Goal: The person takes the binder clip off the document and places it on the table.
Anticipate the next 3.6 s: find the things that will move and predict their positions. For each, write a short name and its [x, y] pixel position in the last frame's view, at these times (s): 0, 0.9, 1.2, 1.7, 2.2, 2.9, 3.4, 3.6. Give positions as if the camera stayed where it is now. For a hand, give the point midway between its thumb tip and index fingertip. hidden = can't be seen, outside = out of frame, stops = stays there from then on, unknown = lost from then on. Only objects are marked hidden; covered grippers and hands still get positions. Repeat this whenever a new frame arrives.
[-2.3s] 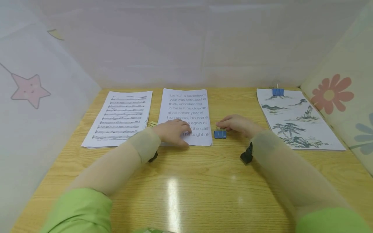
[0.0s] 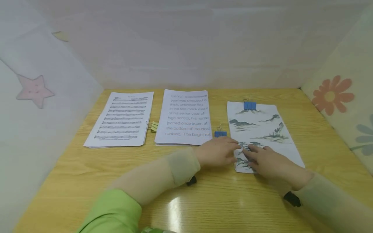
landscape painting paper stack: [262, 135] [259, 135] [260, 136] [262, 137] [267, 140] [272, 139] [263, 135] [254, 131]
large blue binder clip: [250, 106] [250, 106] [250, 107] [251, 106] [257, 105] [267, 99] [258, 92] [250, 89]
left hand: [243, 155] [250, 168] [249, 171] [249, 171] [250, 172] [245, 153] [224, 127] [218, 121]

